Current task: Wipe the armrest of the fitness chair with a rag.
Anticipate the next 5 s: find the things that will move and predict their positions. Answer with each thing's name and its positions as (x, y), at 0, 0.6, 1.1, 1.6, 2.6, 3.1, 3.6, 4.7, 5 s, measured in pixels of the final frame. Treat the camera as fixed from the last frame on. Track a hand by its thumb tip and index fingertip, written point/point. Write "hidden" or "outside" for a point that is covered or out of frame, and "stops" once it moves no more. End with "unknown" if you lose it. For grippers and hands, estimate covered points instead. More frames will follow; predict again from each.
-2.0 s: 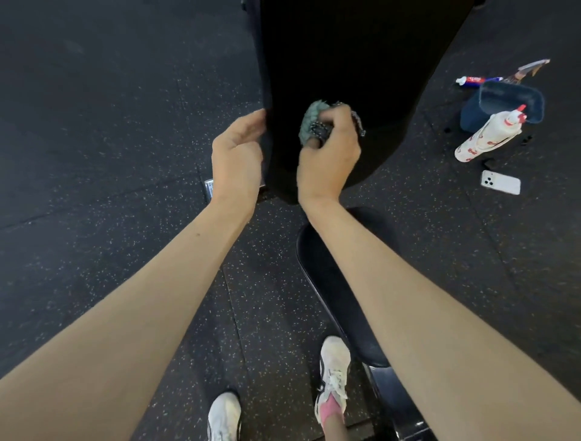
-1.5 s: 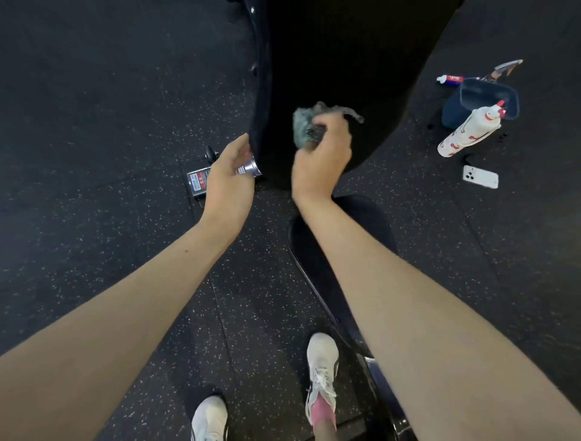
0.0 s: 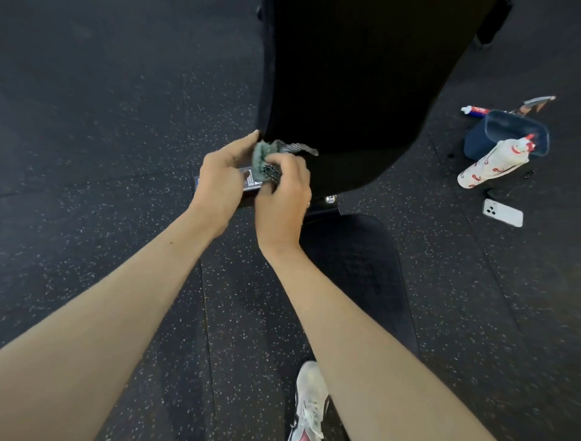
green cleaning rag: (268, 161) (291, 201) (300, 166) (323, 160) (352, 171) (326, 169) (354, 175) (298, 197) (345, 172)
left hand: (244, 179)/(257, 136) (251, 168)/(258, 132) (249, 166)/(261, 133) (259, 166)/(259, 130) (262, 154)/(261, 128) stops
right hand: (270, 185)/(267, 162) (298, 211)/(293, 192) (308, 183)/(304, 167) (319, 172)/(325, 157) (356, 185)/(364, 162) (331, 187)/(330, 165) (353, 189)/(359, 175) (302, 205)/(303, 192) (338, 189)/(352, 171)

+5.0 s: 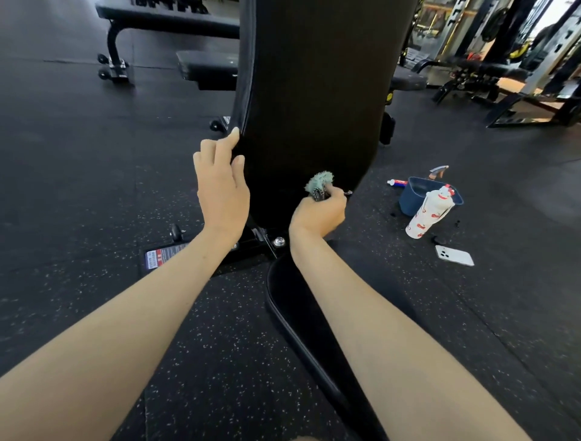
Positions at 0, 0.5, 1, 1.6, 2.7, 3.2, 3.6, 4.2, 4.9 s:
green cleaning rag: (320, 185) (304, 182) (253, 226) (307, 220) (337, 207) (376, 39) outside outside outside
left hand: (236, 158)/(234, 130) (236, 157)/(234, 128) (236, 157)/(232, 126) (236, 157)/(231, 132) (223, 117)/(230, 135) outside/(323, 26) outside outside outside
right hand: (316, 203)/(325, 185) (304, 199)/(310, 177) (271, 232)/(265, 215) (324, 240)/(313, 227) (363, 197)/(344, 190) (395, 23)/(377, 46) outside outside outside

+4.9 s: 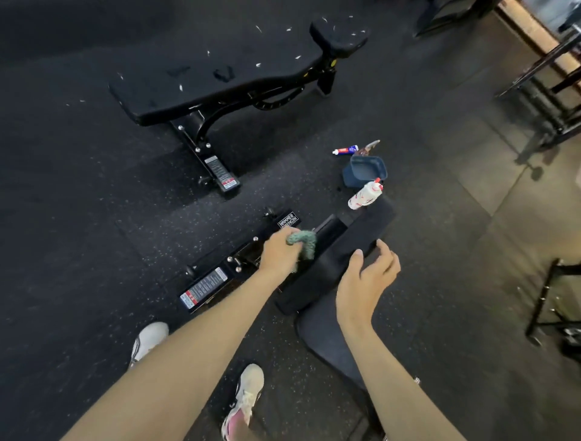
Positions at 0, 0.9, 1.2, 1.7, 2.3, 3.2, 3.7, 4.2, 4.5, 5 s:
green cleaning rag: (304, 242) (355, 217) (359, 209) (366, 203) (373, 198) (288, 249) (295, 274) (304, 269) (285, 284) (305, 267)
left hand: (299, 244)/(305, 240) (340, 218)/(359, 213) (351, 209)/(354, 196) (354, 208)/(372, 198) (363, 200)/(381, 191) (278, 255)/(296, 242) (278, 286)/(300, 268) (287, 284)/(305, 262) (274, 296)/(290, 278) (288, 279)/(307, 262)
right hand: (361, 251)/(378, 239) (363, 257)/(381, 249) (362, 257)/(379, 248) (360, 257)/(378, 248) (360, 257)/(378, 246) (361, 256)/(380, 243) (338, 271)/(360, 249) (330, 275)/(355, 264) (317, 281)/(344, 278) (298, 303)/(341, 303)

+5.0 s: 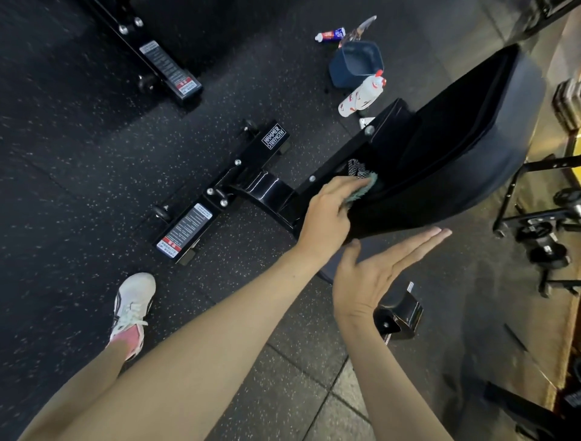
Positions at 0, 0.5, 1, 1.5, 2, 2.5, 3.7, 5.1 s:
green cleaning rag: (360, 186) (309, 215) (290, 222) (303, 214) (300, 211) (331, 192) (434, 105) (527, 29)
left hand: (335, 207)/(363, 178) (296, 227)/(312, 210) (284, 227)/(295, 215) (296, 218)/(303, 204) (296, 217)/(303, 208) (327, 194)/(337, 187) (425, 101)/(434, 97) (520, 32)/(544, 30)
right hand: (358, 239)/(437, 232) (322, 259)/(366, 235) (322, 269)/(355, 239) (319, 268)/(353, 240) (321, 269)/(350, 237) (341, 264)/(366, 236) (530, 107)/(548, 113) (529, 124)/(542, 105)

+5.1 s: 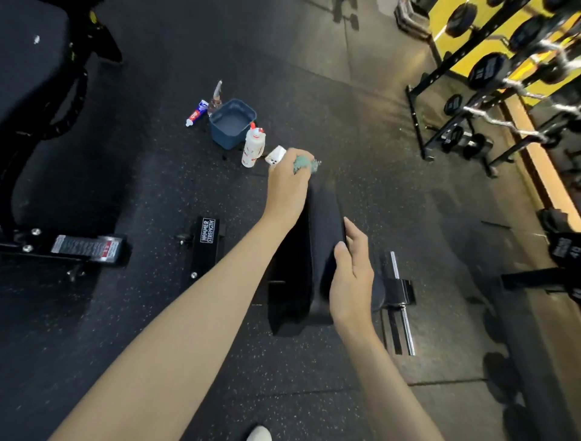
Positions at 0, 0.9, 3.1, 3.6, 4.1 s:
green cleaning rag: (305, 165) (286, 211) (271, 226) (261, 243) (272, 244)
left hand: (302, 169)/(315, 159) (276, 215)/(276, 219) (272, 232)/(272, 232) (255, 246)/(251, 245) (264, 246)/(268, 252)
right hand: (340, 243)/(342, 218) (319, 191)/(325, 175) (267, 226)/(274, 210) (272, 233)/(266, 229) (272, 230)/(262, 226)

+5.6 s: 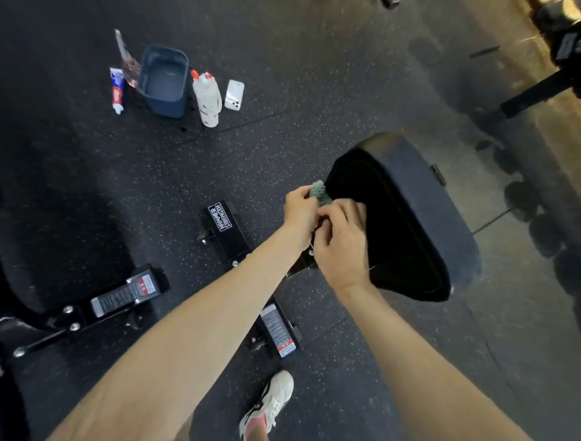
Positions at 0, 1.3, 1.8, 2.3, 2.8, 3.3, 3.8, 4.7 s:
green cleaning rag: (320, 193) outside outside outside outside outside outside outside
left hand: (317, 206)/(325, 200) outside outside outside outside outside outside outside
right hand: (329, 222)/(322, 219) outside outside outside outside outside outside outside

